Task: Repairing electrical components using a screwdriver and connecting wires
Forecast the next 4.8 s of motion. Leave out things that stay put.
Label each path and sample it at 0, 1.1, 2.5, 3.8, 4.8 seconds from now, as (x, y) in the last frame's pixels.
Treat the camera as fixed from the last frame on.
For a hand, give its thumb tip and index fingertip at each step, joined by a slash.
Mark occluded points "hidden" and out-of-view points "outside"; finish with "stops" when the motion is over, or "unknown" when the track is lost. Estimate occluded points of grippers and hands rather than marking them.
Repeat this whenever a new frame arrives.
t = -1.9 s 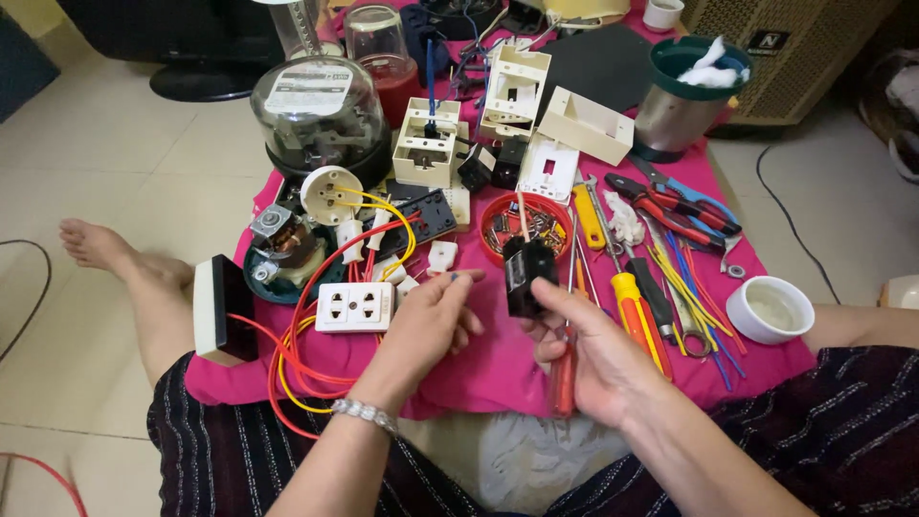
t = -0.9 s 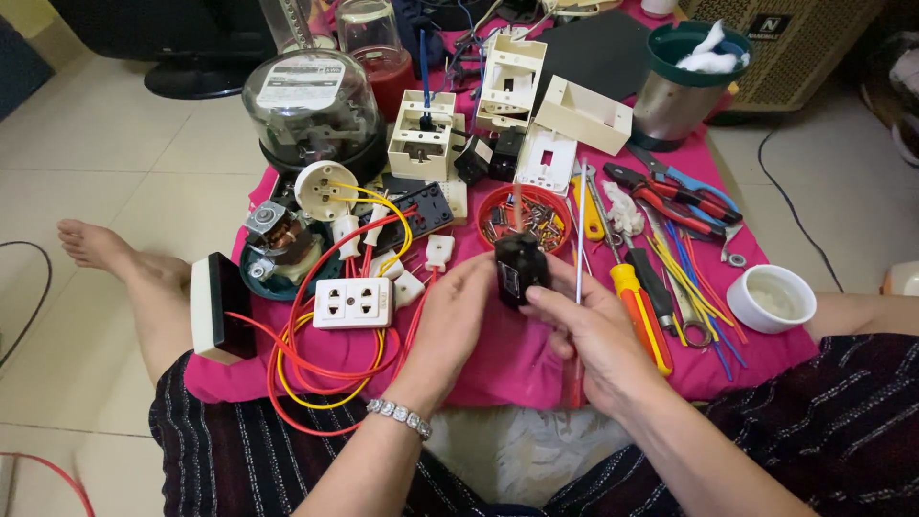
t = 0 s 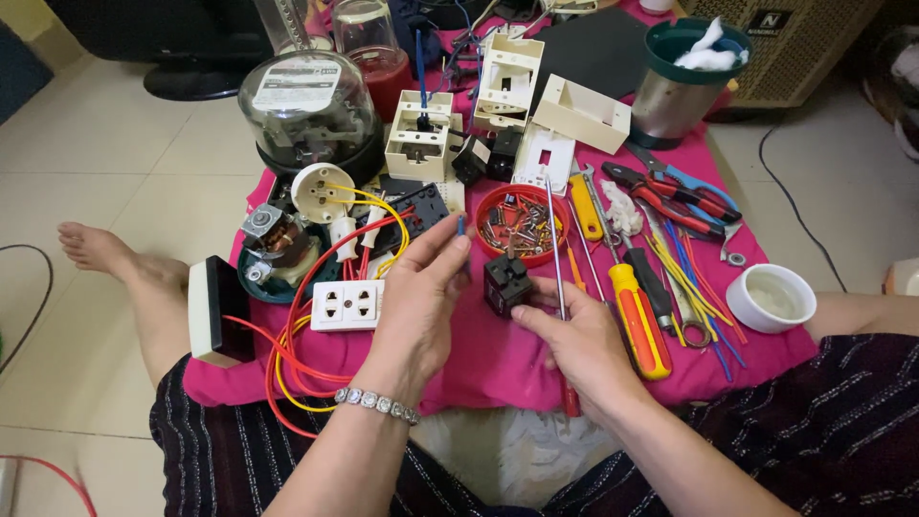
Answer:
black circuit breaker: (507, 284) (504, 283) (493, 272) (487, 262) (490, 260)
long red-handled screwdriver: (561, 304) (559, 304) (548, 282) (543, 271) (546, 271)
short blue wire: (461, 228) (481, 227) (476, 222) (468, 205) (473, 200)
left hand: (468, 244)/(457, 218) (483, 246)/(484, 218) (475, 252)/(475, 241) (470, 231)/(474, 237) (474, 227)/(478, 233)
right hand: (511, 317)/(525, 289) (522, 315)/(517, 289) (502, 301)/(510, 272) (492, 285)/(507, 260) (497, 278)/(509, 261)

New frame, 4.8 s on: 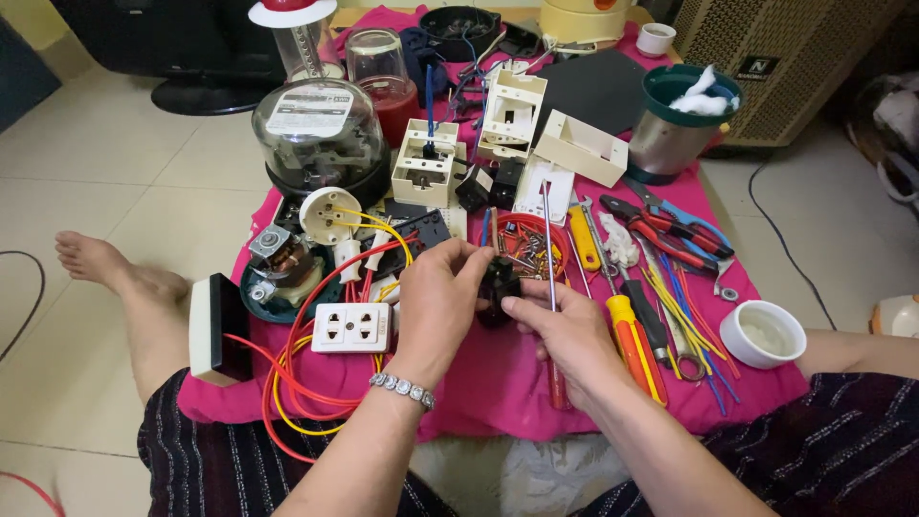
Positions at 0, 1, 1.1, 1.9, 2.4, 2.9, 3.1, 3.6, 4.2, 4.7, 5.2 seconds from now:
long red-handled screwdriver: (553, 302) (553, 302) (553, 304) (562, 317) (598, 360) (613, 416) (615, 409) (620, 400) (621, 401) (613, 391) (606, 396)
short blue wire: (485, 230) (486, 236) (487, 238) (477, 237) (474, 238) (475, 238) (478, 238) (480, 241) (480, 242) (486, 248) (486, 247)
left hand: (485, 257)/(488, 262) (484, 265)/(484, 256) (498, 271)/(491, 258) (496, 286)/(483, 257) (491, 287)/(481, 258) (488, 285)/(488, 255) (482, 291)/(479, 261) (490, 289)/(486, 262) (486, 292)/(488, 264) stops
right hand: (505, 307)/(516, 290) (503, 309)/(516, 292) (507, 308)/(516, 292) (519, 324)/(530, 308) (591, 371)/(576, 334) (613, 454)/(594, 387) (613, 439)/(596, 385) (623, 428)/(601, 384) (621, 426)/(596, 383) (616, 419)/(590, 381) (625, 403)/(592, 381)

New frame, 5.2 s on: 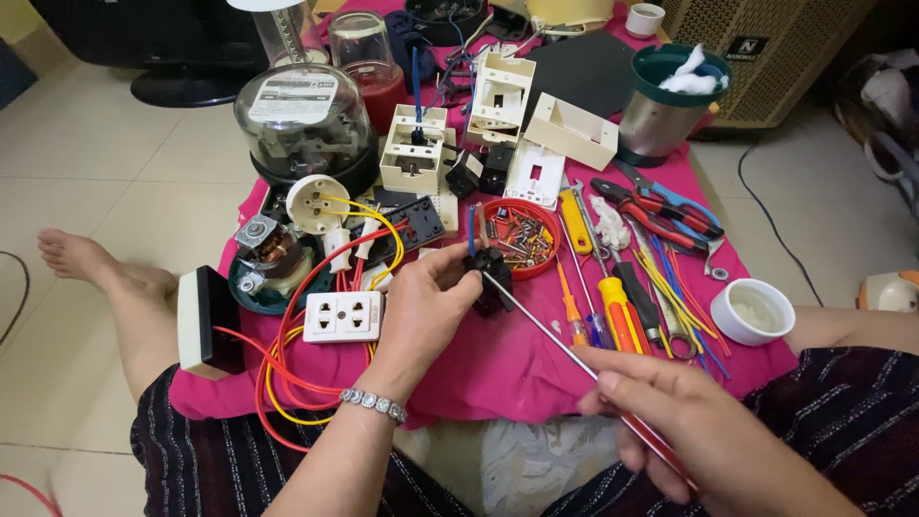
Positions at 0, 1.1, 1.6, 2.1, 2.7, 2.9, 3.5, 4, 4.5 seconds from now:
black circuit breaker: (488, 281) (490, 284) (489, 286) (489, 283) (494, 286) (495, 289) (493, 286) (497, 292) (532, 300)
long red-handled screwdriver: (593, 376) (598, 387) (594, 394) (591, 394) (596, 389) (593, 389) (581, 389) (590, 393) (588, 305)
short blue wire: (471, 231) (470, 238) (468, 236) (468, 235) (478, 237) (474, 241) (475, 242) (479, 248) (471, 249)
left hand: (474, 281)/(482, 249) (475, 289)/(483, 252) (475, 287)/(485, 252) (477, 285)/(487, 251) (484, 290)/(489, 253) (481, 290)/(495, 253) (477, 293)/(492, 250) (482, 300)/(497, 255) (491, 289)/(508, 257)
right hand: (611, 382)/(579, 362) (604, 418)/(584, 382) (595, 416)/(584, 400) (595, 409)/(580, 390) (623, 387)/(611, 434) (608, 407)/(583, 382) (589, 403)/(549, 412) (605, 399)/(556, 412) (578, 297)/(544, 300)

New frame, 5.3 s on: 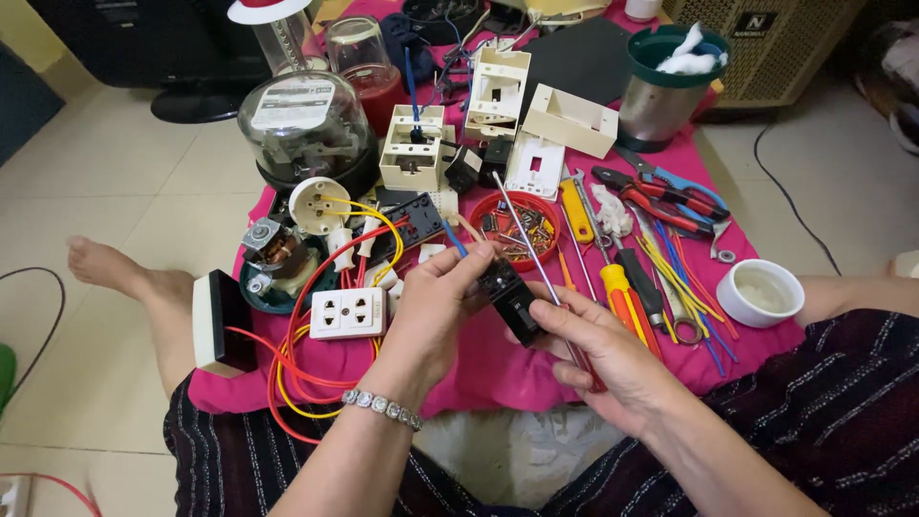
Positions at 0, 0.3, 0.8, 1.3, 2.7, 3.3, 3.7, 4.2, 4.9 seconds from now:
black circuit breaker: (511, 299) (514, 301) (521, 293) (500, 280) (494, 279) (480, 260) (508, 262) (515, 258) (515, 258)
long red-handled screwdriver: (556, 296) (553, 297) (561, 291) (564, 291) (618, 340) (589, 318) (676, 338) (612, 367) (586, 368)
short blue wire: (454, 240) (460, 240) (457, 243) (444, 243) (474, 215) (464, 201) (557, 237) (553, 226) (555, 226)
red dish of screws: (514, 230) (514, 230) (514, 230) (514, 230) (514, 230) (499, 205) stops
left hand: (481, 248)/(498, 251) (487, 251)/(502, 254) (495, 265)/(497, 247) (494, 273)/(502, 274) (503, 264)/(506, 259) (486, 267)/(490, 249) (518, 275)/(497, 249) (498, 276)/(494, 247) (479, 254)/(492, 243)
right hand: (542, 308)/(518, 290) (542, 310)/(519, 296) (558, 285)/(520, 277) (546, 302)/(530, 279) (626, 347)/(609, 355) (595, 323)/(585, 326) (687, 347)/(670, 345) (627, 379)/(605, 363) (593, 373)/(574, 361)

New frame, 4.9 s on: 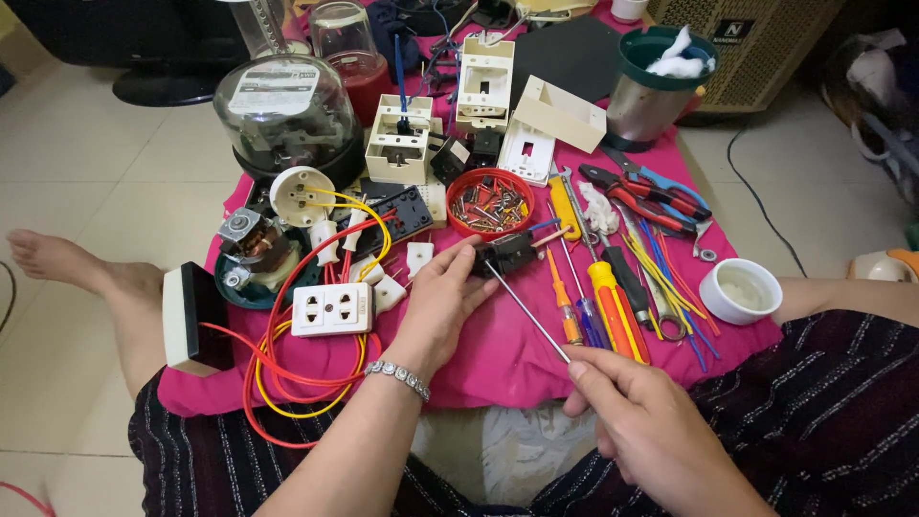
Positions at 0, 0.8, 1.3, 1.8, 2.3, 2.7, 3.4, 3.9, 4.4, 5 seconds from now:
long red-handled screwdriver: (574, 368) (580, 370) (582, 372) (575, 370) (583, 373) (587, 362) (590, 356) (591, 356) (593, 364) (597, 362)
right hand: (582, 373)/(562, 360) (590, 376)/(569, 366) (598, 359)/(550, 355) (581, 367)/(548, 355) (601, 371)/(563, 363) (597, 374)/(576, 358) (587, 381)/(573, 346) (604, 366)/(583, 352) (607, 370)/(580, 360) (595, 393)/(587, 357)

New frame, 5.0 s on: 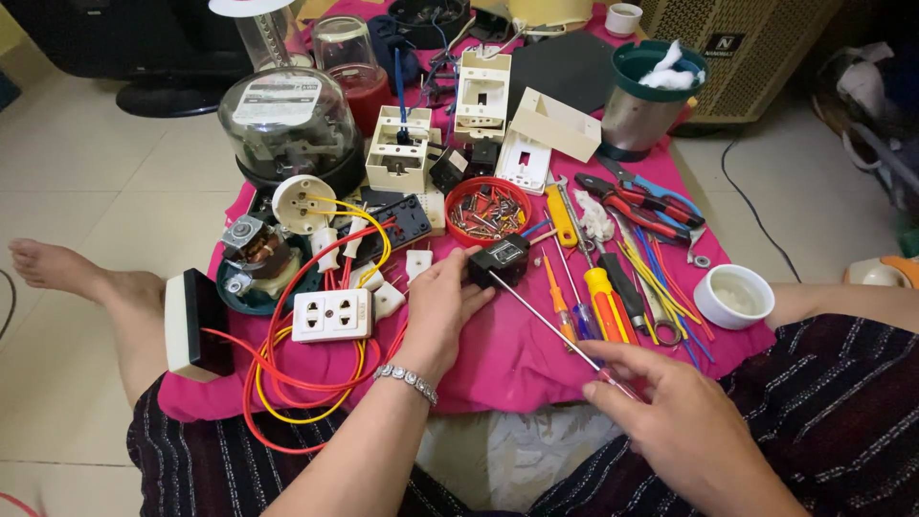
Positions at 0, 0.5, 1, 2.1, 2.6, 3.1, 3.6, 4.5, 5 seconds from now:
long red-handled screwdriver: (593, 365) (592, 377) (692, 295) (656, 271) (655, 267) (657, 262) (676, 242) (615, 245) (544, 275)
short yellow wire: hidden hidden hidden hidden hidden hidden hidden (582, 277) (454, 303)
short yellow wire: hidden hidden hidden hidden hidden hidden hidden (590, 287) (512, 302)
left hand: (460, 253)/(482, 250) (487, 253)/(489, 245) (495, 276)/(480, 250) (492, 284)/(482, 247) (491, 284)/(483, 250) (491, 284)/(484, 252) (489, 285)/(483, 255) (512, 271)/(514, 254) (445, 270)/(450, 266)
right hand: (591, 395)/(583, 360) (585, 405)/(583, 368) (661, 297)/(658, 309) (638, 296)/(650, 305) (636, 286)/(649, 296) (631, 277)/(661, 291) (650, 269)/(652, 270) (574, 256)/(587, 267) (506, 282)/(512, 282)

